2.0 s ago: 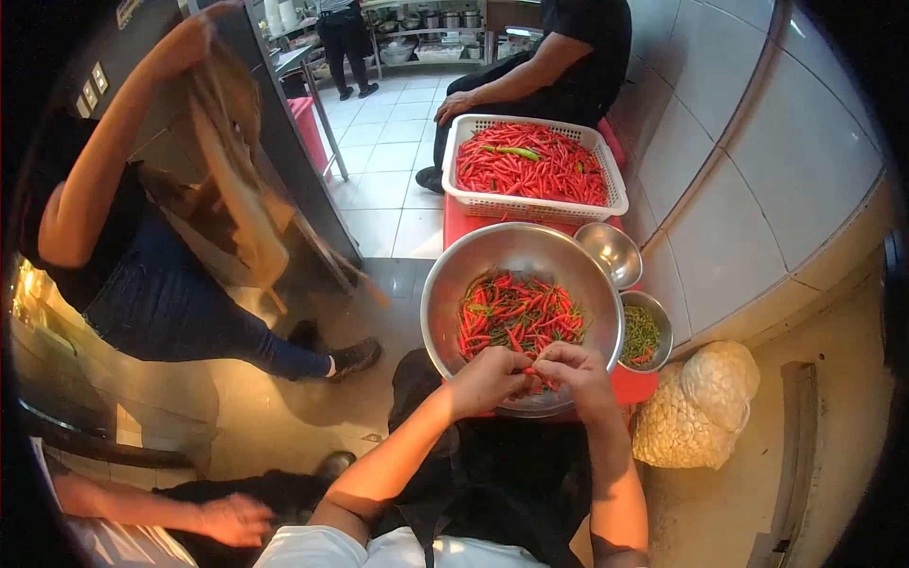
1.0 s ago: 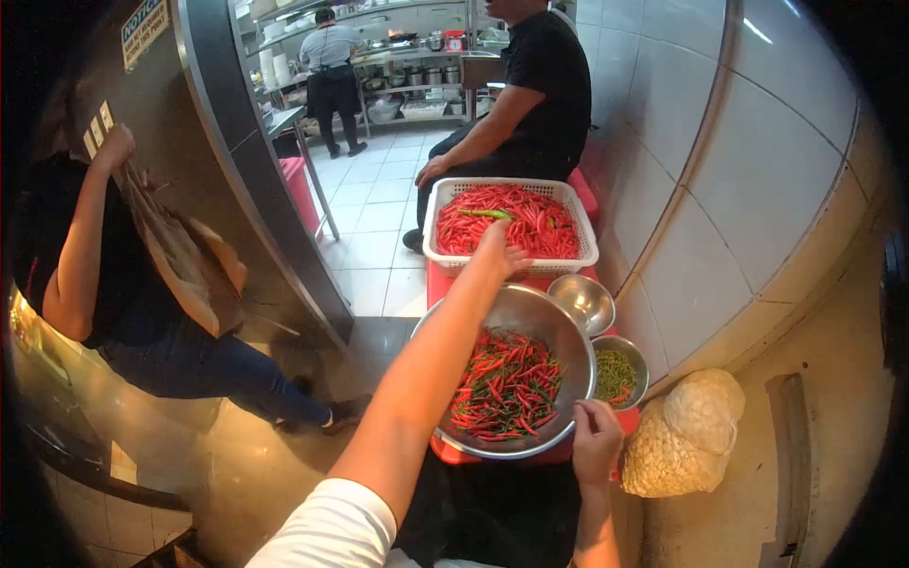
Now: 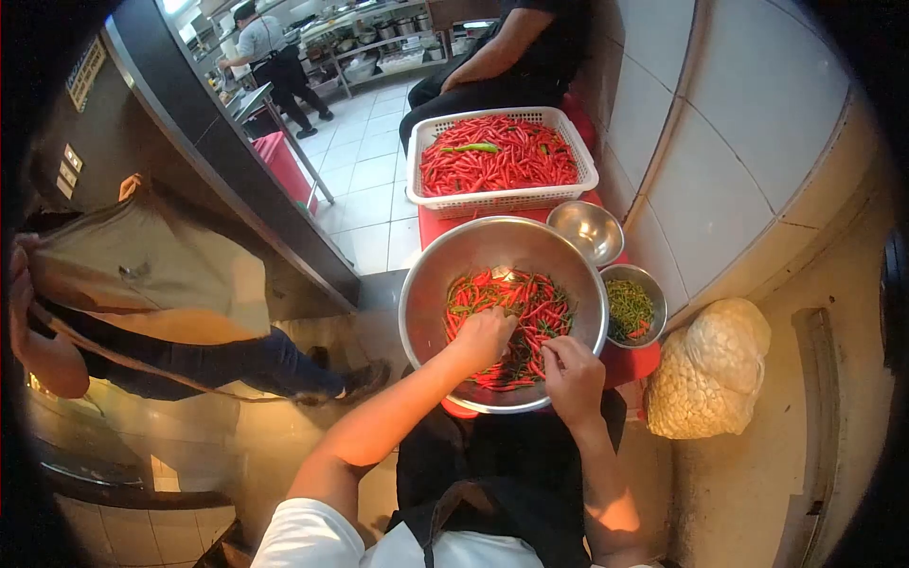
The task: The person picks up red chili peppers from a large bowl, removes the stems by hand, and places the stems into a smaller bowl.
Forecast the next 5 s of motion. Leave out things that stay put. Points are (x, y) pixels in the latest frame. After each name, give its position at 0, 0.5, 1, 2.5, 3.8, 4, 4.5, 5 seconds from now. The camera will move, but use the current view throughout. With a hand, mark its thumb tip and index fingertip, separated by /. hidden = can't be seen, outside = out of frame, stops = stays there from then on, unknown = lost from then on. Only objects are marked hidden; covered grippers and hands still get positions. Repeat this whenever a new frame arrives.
handful of red chili peppers: (506, 321) (490, 326) (492, 347) (500, 325) (510, 330) (512, 331) (500, 329) (502, 328)
left hand: (502, 342)/(510, 325) (488, 332)/(497, 312) (485, 363)/(482, 342) (491, 315)/(492, 303) (501, 335)/(509, 322) (502, 340)/(510, 321) (497, 326)/(506, 310) (493, 319)/(500, 307)
right hand: (549, 350)/(551, 344) (544, 351)/(548, 345) (524, 357)/(525, 345) (512, 336)/(506, 335) (521, 322)/(515, 316) (525, 321)/(519, 315) (502, 341)/(504, 336) (497, 342)/(496, 344)

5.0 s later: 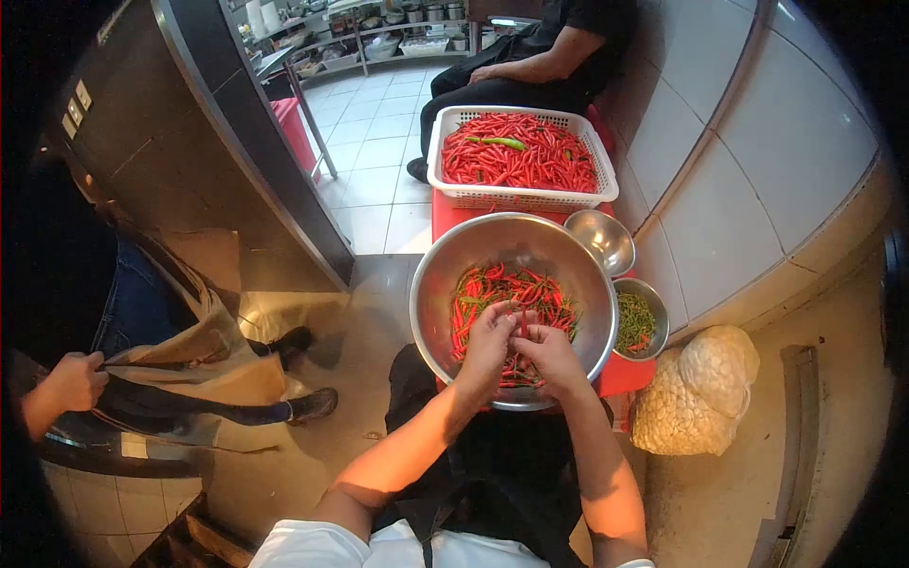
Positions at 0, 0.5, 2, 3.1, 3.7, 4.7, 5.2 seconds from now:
handful of red chili peppers: (517, 325) (510, 323) (522, 335) (534, 336) (530, 336) (535, 347) (527, 332)
left hand: (510, 316)/(516, 304) (491, 303)/(501, 294) (514, 327)/(514, 322) (536, 331)/(534, 327) (521, 327)/(520, 327) (539, 326)/(549, 339) (519, 320)/(529, 322)
right hand: (511, 339)/(509, 340) (511, 338)/(510, 342) (538, 326)/(535, 323) (547, 316)/(542, 331) (557, 323)/(550, 322) (550, 342)/(550, 336) (569, 320)/(562, 308)

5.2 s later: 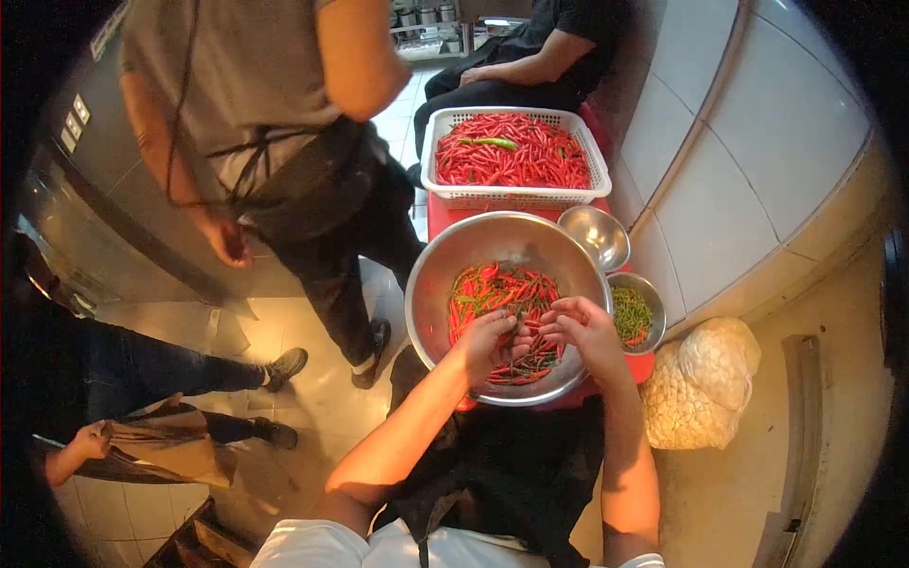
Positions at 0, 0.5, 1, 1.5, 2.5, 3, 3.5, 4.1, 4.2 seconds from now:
left hand: (512, 316)/(522, 319) (508, 314)/(522, 317) (505, 305)/(522, 313) (522, 329)/(527, 325) (524, 331)/(520, 322) (528, 337)/(520, 322) (522, 331)/(522, 325) (532, 324)/(529, 322) (535, 322)/(534, 319)
right hand: (560, 315)/(553, 304) (533, 333)/(529, 311) (522, 349)/(520, 334) (541, 349)/(543, 339) (539, 338)/(540, 339) (539, 335)/(537, 332) (541, 335)/(539, 329) (544, 338)/(547, 333) (549, 334)/(550, 331)

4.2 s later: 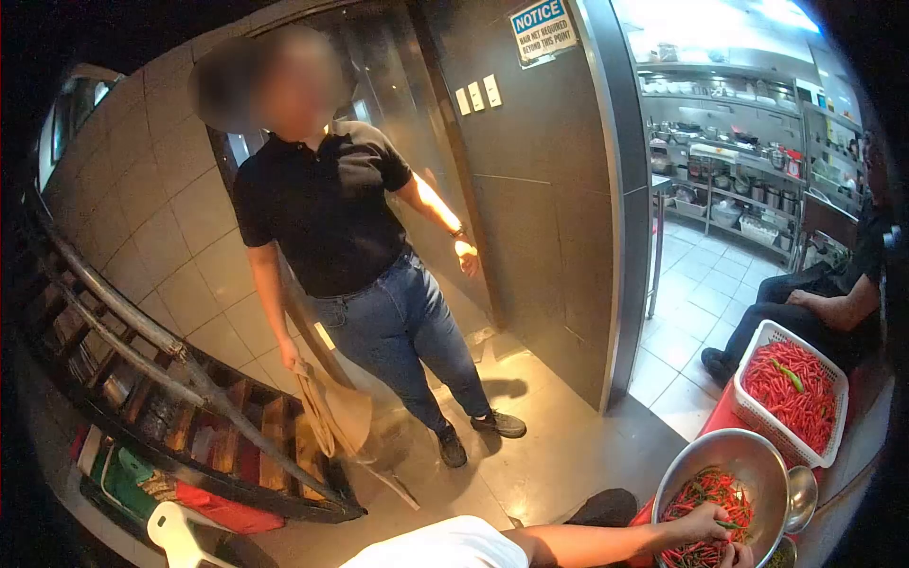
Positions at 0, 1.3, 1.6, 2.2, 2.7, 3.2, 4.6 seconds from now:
left hand: (726, 535)/(727, 533) (728, 542)/(730, 541) (729, 533)/(730, 534) (727, 537)/(729, 540) (730, 525)/(733, 534) (726, 531)/(726, 538) (725, 498)/(735, 522)
right hand: (733, 546)/(733, 545) (739, 533)/(742, 526) (743, 534)/(739, 536) (774, 553)/(773, 553) (736, 526)/(734, 527) (736, 532)/(734, 532) (718, 525)/(721, 519)

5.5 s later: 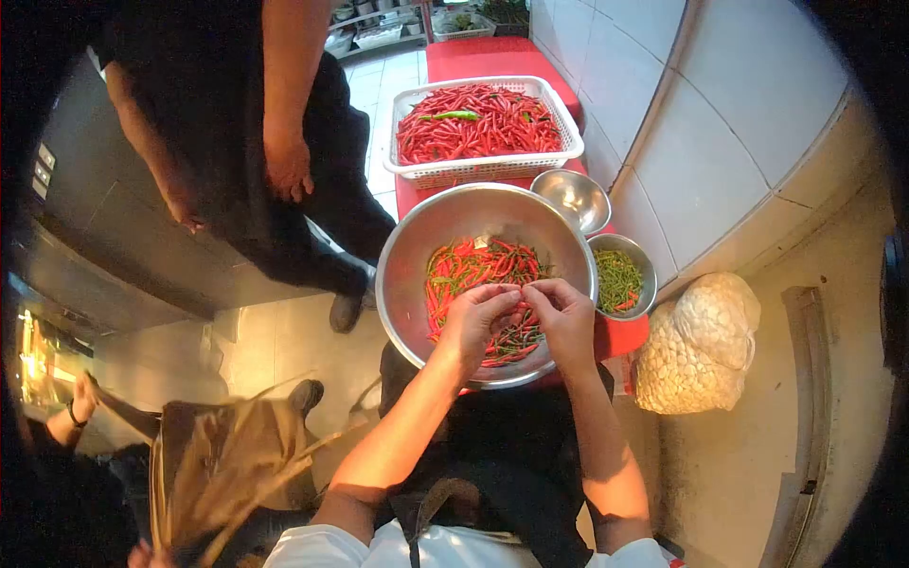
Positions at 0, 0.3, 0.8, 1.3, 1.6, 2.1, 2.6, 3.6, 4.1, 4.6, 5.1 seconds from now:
handful of red chili peppers: (514, 301) (517, 306) (519, 304) (486, 282) (476, 178) hidden hidden hidden hidden hidden hidden
handful of red chili peppers: hidden hidden hidden hidden hidden hidden (500, 319) (527, 290) (530, 296) (535, 296) (505, 291)
left hand: (511, 294)/(516, 290) (511, 301)/(516, 298) (514, 294)/(521, 292) (475, 258)/(496, 260) (452, 144)/(474, 148) (463, 273)/(462, 280) (513, 358)/(497, 314) (527, 314)/(529, 286) (532, 318)/(526, 302) (529, 314)/(523, 303) (515, 302)/(512, 296)
right hand: (531, 291)/(529, 289) (539, 291)/(532, 294) (548, 289)/(554, 286) (625, 287)/(623, 287) (553, 337)/(556, 334) (542, 331)/(545, 326) (541, 318)/(541, 313) (597, 308)/(590, 306) (591, 312)/(584, 311) (582, 312)/(578, 309) (529, 294)/(535, 273)

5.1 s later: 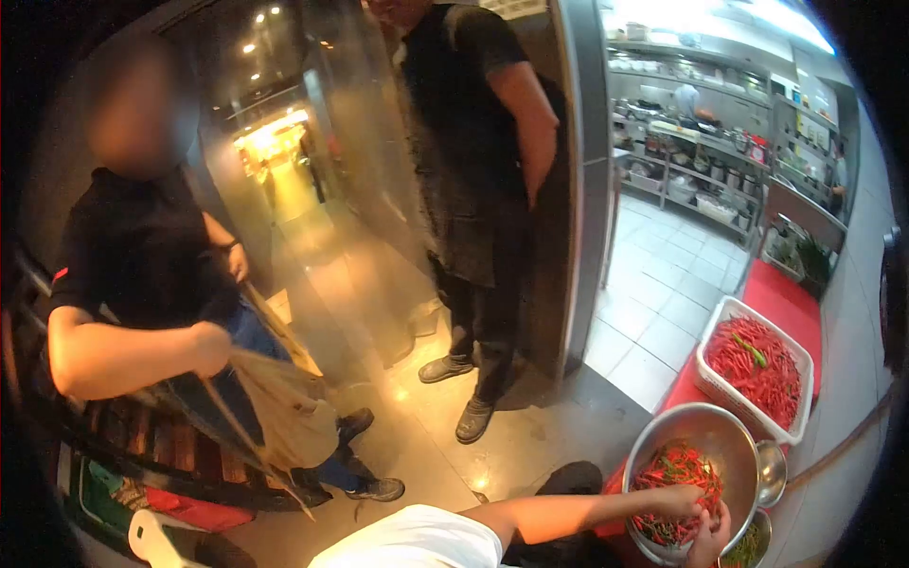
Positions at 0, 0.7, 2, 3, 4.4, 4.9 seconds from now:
left hand: (699, 512)/(697, 508) (701, 500)/(698, 506) (704, 490)/(711, 501) (699, 482)/(708, 493) (710, 501)/(709, 506) (710, 500)/(708, 507)

